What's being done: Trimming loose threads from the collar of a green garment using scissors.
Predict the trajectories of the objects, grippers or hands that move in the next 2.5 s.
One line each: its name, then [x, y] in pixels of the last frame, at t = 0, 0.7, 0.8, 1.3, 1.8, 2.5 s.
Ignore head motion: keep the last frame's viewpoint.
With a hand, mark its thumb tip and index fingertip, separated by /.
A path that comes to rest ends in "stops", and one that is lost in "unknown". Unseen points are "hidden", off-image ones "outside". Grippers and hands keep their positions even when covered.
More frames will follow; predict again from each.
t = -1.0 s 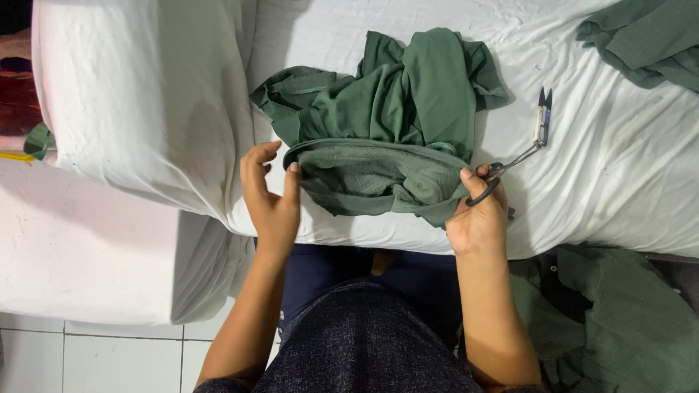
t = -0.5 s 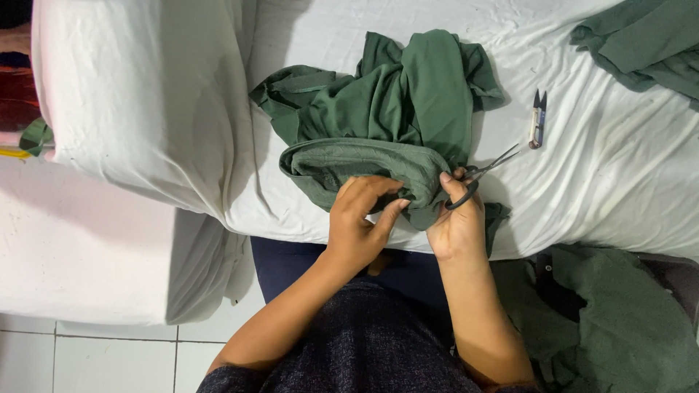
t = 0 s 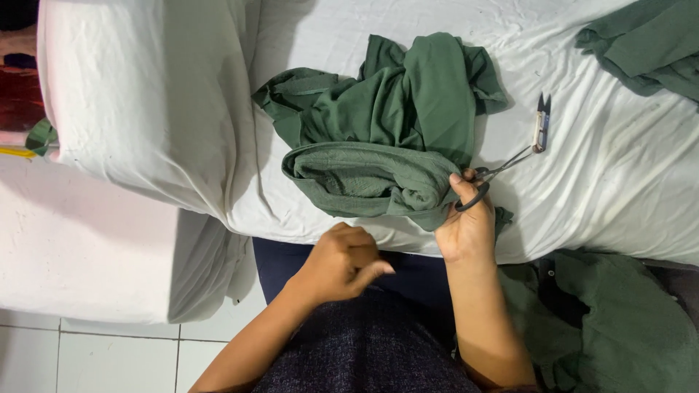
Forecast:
black-handled scissors: [488, 178] [476, 179] [480, 177] [491, 181] [538, 185] [500, 183]
left hand: [395, 259]/[377, 264] [398, 197]/[398, 199] [395, 219]/[386, 225] [304, 179]/[296, 179] [282, 166]/[301, 170] [272, 159]/[289, 159]
right hand: [455, 175]/[467, 176] [444, 180]/[454, 179] [448, 179]/[458, 178] [457, 184]/[478, 184] [502, 173]/[516, 179] [466, 181]/[481, 185]

